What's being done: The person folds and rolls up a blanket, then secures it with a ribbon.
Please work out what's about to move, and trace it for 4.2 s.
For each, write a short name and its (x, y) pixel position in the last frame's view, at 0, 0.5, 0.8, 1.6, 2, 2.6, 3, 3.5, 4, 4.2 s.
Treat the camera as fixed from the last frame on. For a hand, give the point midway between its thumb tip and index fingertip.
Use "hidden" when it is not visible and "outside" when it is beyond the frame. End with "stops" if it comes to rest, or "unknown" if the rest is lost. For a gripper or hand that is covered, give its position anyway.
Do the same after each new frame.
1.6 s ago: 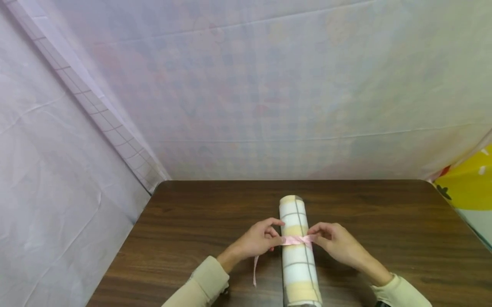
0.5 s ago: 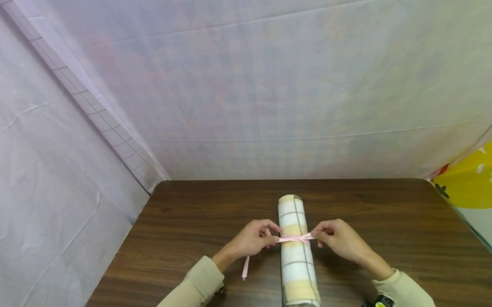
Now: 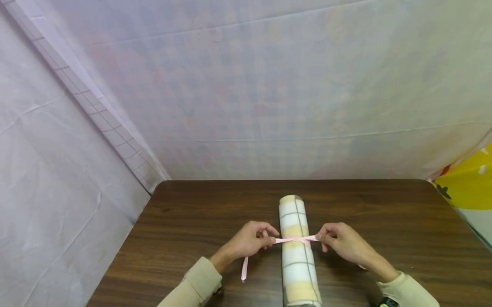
left hand: (283, 237) (279, 240) (279, 242) (284, 244) (291, 239) (300, 233) stops
right hand: (323, 236) (326, 240) (325, 243) (320, 244) (319, 244) (319, 245) (322, 244) (332, 232) (323, 221) unknown

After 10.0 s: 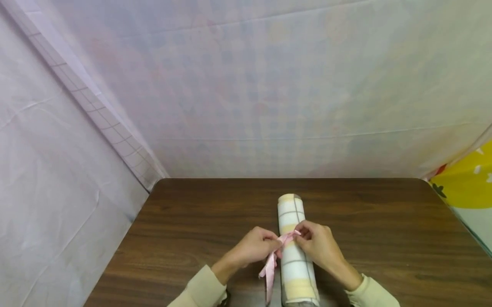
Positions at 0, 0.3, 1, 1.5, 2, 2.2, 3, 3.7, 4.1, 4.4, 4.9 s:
left hand: (290, 245) (303, 259) (328, 275) (300, 268) (295, 228) (297, 229) (299, 229) (295, 234) stops

